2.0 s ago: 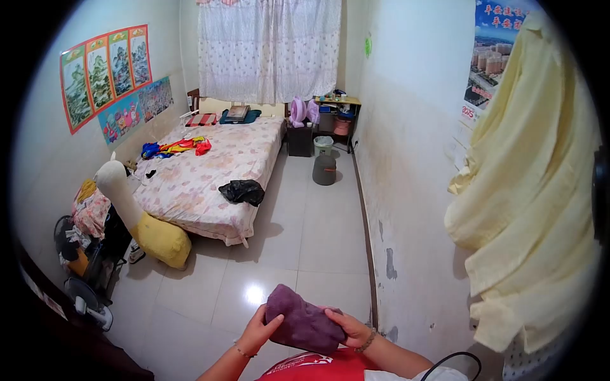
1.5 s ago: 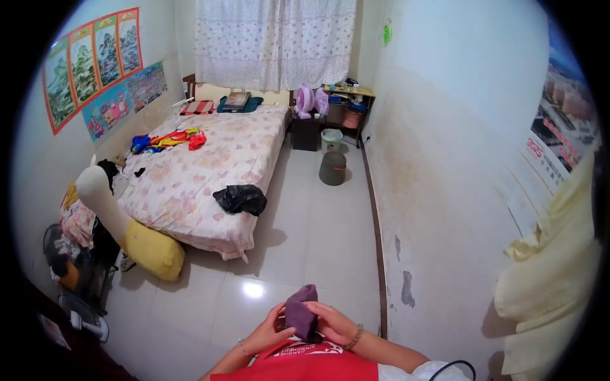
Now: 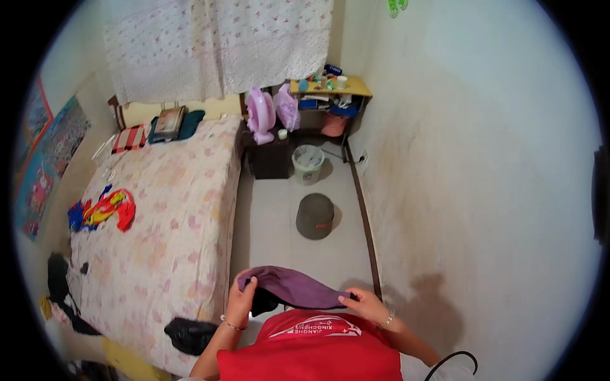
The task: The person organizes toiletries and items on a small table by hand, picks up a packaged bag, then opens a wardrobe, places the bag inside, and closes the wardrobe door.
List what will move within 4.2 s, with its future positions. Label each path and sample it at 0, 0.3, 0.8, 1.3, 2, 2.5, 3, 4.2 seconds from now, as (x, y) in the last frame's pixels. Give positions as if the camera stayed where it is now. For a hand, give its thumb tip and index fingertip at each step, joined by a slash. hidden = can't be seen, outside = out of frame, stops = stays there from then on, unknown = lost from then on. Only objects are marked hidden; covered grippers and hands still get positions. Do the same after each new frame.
purple cleaning cloth: (294, 288) (329, 205) (384, 141) (382, 110) (369, 62) (360, 76) (357, 80) (356, 80)
floral curtain: (219, 46) (219, 46) (219, 46) (219, 46) (219, 46) (283, 33) (265, 31) (240, 30)
left hand: (254, 278)/(254, 270) (305, 191)/(308, 190) (397, 131)/(400, 129) (397, 113)/(400, 110) (328, 69)/(326, 66) (325, 53)/(314, 46) (281, 41)/(279, 41) (274, 47)/(265, 42)
right hand: (340, 299)/(341, 298) (360, 226)/(359, 228) (380, 157)/(374, 155) (379, 115)/(374, 115) (363, 58)/(364, 57) (359, 73)/(359, 73) (351, 80)/(354, 78) (351, 81)/(354, 78)

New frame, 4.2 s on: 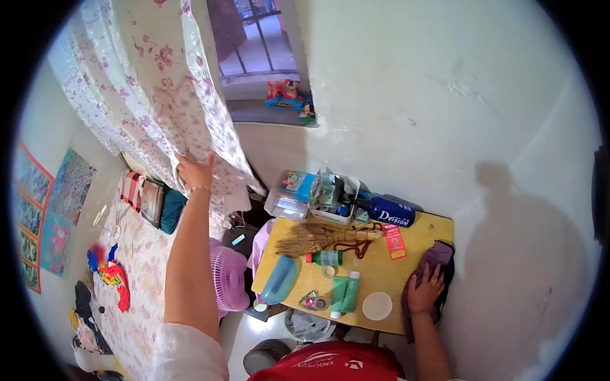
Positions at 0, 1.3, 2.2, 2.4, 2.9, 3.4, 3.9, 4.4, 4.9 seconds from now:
purple cleaning cloth: (429, 281) (431, 270) (417, 298) stops
floral curtain: (152, 100) (209, 142) stops
clear bottle with black nozzle: (320, 304) (320, 302) (277, 280) (266, 275) (260, 265) stops
white paper cup: (377, 306) (377, 306) (377, 306) (377, 306) (377, 306) (377, 306) (375, 308) (292, 345) (303, 318)
left hand: (209, 158)/(179, 152) (318, 310)/(318, 287) (257, 275)/(262, 270) (248, 275)/(252, 263) (259, 268)/(254, 253) (313, 315)/(302, 292) (368, 329)/(365, 293) (290, 361)/(279, 334) (284, 361)/(274, 338)
right hand: (416, 278)/(430, 265) (418, 266)/(431, 254) (404, 303)/(418, 292) unknown

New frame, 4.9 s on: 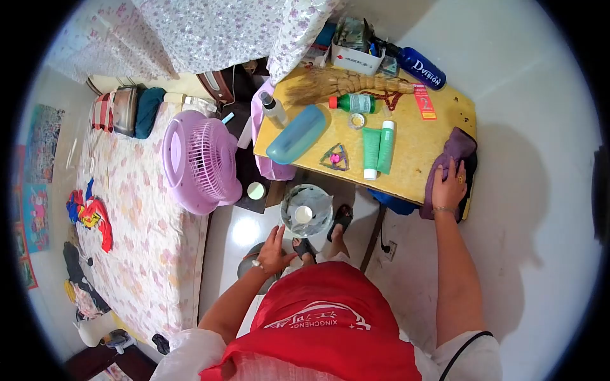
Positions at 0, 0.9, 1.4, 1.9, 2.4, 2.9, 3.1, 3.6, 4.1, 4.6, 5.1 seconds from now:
purple cleaning cloth: (452, 171) (451, 169) (459, 163) (466, 125) (464, 127) (443, 166) (442, 166) (439, 164) (441, 165) (456, 134) (461, 118)
red flat packet: (425, 102) (425, 102) (425, 102) (425, 102) (410, 167) (307, 235) (281, 223) (316, 220) stops
left hand: (295, 256)/(282, 225) (271, 255)/(265, 238) (335, 225)/(341, 205) (438, 146)/(444, 126) (414, 202)/(422, 178) (306, 239)/(313, 232) (278, 222)/(280, 218) (284, 228)/(274, 220) (293, 238)/(298, 232) (413, 70)/(405, 72) (431, 58)/(415, 61)
right hand: (440, 168)/(453, 158) (441, 168)/(454, 159) (446, 152)/(459, 141) (455, 108)/(464, 100) (450, 119)/(461, 109) (425, 169)/(440, 154) (425, 169)/(439, 154) (425, 167)/(437, 152) (432, 161)/(440, 150) (444, 117)/(452, 109) (450, 99)/(457, 92)

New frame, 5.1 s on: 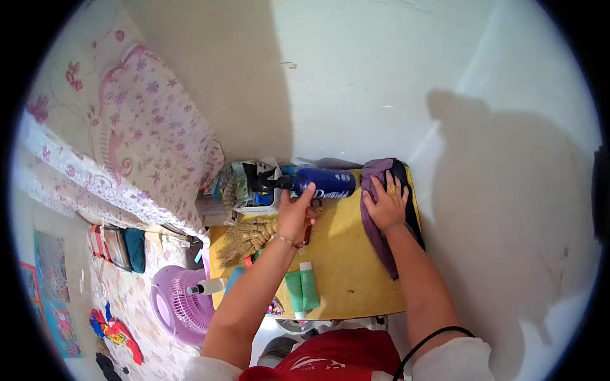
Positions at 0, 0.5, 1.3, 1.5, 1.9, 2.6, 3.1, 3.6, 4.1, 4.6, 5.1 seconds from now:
purple cleaning cloth: (387, 208) (389, 203) (383, 245) (380, 235) (373, 201) (369, 236) (369, 250) stops
dark blue spray bottle: (320, 183) (310, 199) (412, 170) (419, 160) (413, 163) stops
small clear bottle with light blue cap: hidden (304, 170) (304, 170) (304, 170) (304, 170) (300, 173) (333, 172) (262, 158) (274, 165) (257, 154) (254, 156)
left hand: (314, 184)/(304, 189) (297, 221)/(283, 182) (422, 189)/(410, 158) (424, 177)/(411, 145) (385, 220)/(378, 189) (311, 204)/(312, 183) (326, 185)/(328, 166) (267, 167)/(253, 149) (263, 173)/(266, 162) (267, 163)/(251, 154) (263, 164)/(243, 152)
right hand: (367, 195)/(376, 177) (368, 192)/(376, 175) (351, 242)/(359, 218) (349, 239)/(360, 213) (347, 197)/(356, 176) (347, 242)/(349, 223) (347, 257)/(350, 236) stops

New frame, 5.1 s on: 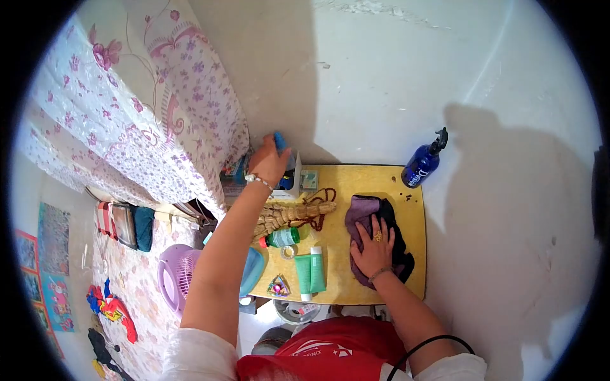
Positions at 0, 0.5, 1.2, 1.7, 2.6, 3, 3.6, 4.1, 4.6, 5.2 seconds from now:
purple cleaning cloth: (377, 239) (378, 239) (378, 239) (378, 241) (369, 202) (382, 251) (386, 267) (394, 266) stops
dark blue spray bottle: (422, 163) (422, 163) (422, 163) (422, 163) (422, 163) (422, 163) (422, 163) (423, 165) (443, 216) (380, 172)
small clear bottle with light blue cap: (279, 143) (276, 135) (356, 147) (420, 163) stops
white organizer box of medicines: (284, 179) (284, 179) (284, 179) (274, 172) (290, 177) (371, 179) (387, 174) (386, 172) (398, 174) (404, 175)
left hand: (288, 150)/(270, 138) (280, 144)/(271, 121) (291, 157)/(300, 146) (265, 195)/(272, 200) (277, 196)/(291, 205) (363, 191)/(372, 200) (383, 200)/(383, 201) (367, 209)/(354, 181) (381, 208)/(375, 181) (340, 203)/(337, 177)
right hand: (356, 243)/(360, 224) (356, 243)/(360, 224) (356, 244)/(360, 224) (356, 243)/(360, 223) (348, 194)/(349, 178) (364, 258)/(368, 240) (393, 254)/(402, 239) (437, 149)/(447, 139) (465, 217)/(476, 204) (397, 158)/(403, 144)

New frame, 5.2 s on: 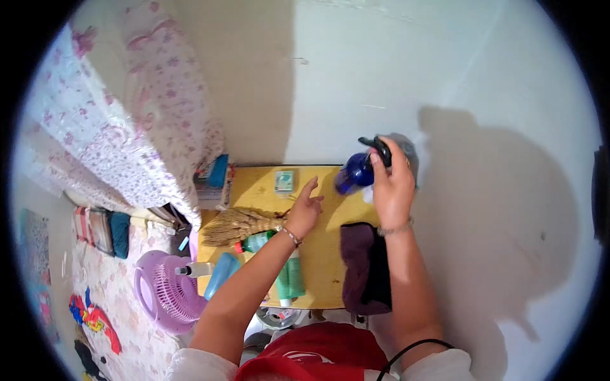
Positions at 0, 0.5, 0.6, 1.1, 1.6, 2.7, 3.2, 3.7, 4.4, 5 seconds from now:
dark blue spray bottle: (358, 171) (351, 157) stops
shallow printed cardboard box: (214, 185) (216, 183) (216, 182) (224, 187) (297, 244) (353, 268) (362, 267) (364, 268) (367, 260) (372, 266)
blue case of colored markers: (217, 171) (217, 171) (217, 171) (220, 177) (309, 241) (342, 276) (415, 153) (429, 156) (415, 174) (415, 174)
left hand: (317, 204)/(314, 177) (218, 196)/(214, 180) (221, 201)/(216, 190) (226, 215)/(225, 212) (271, 297)/(281, 288) (329, 278)/(320, 271) (417, 173)/(395, 161) (431, 179)/(417, 160) (402, 187)/(392, 161) (357, 266)/(379, 257)
right hand: (377, 156)/(384, 141) (365, 144)/(385, 126) (362, 173)/(383, 152) (343, 252)/(353, 233) (340, 241)/(325, 234) (386, 279)/(375, 261) (403, 284)/(391, 268) (400, 283)/(390, 269) (408, 277)/(394, 263) (415, 281)/(401, 263)

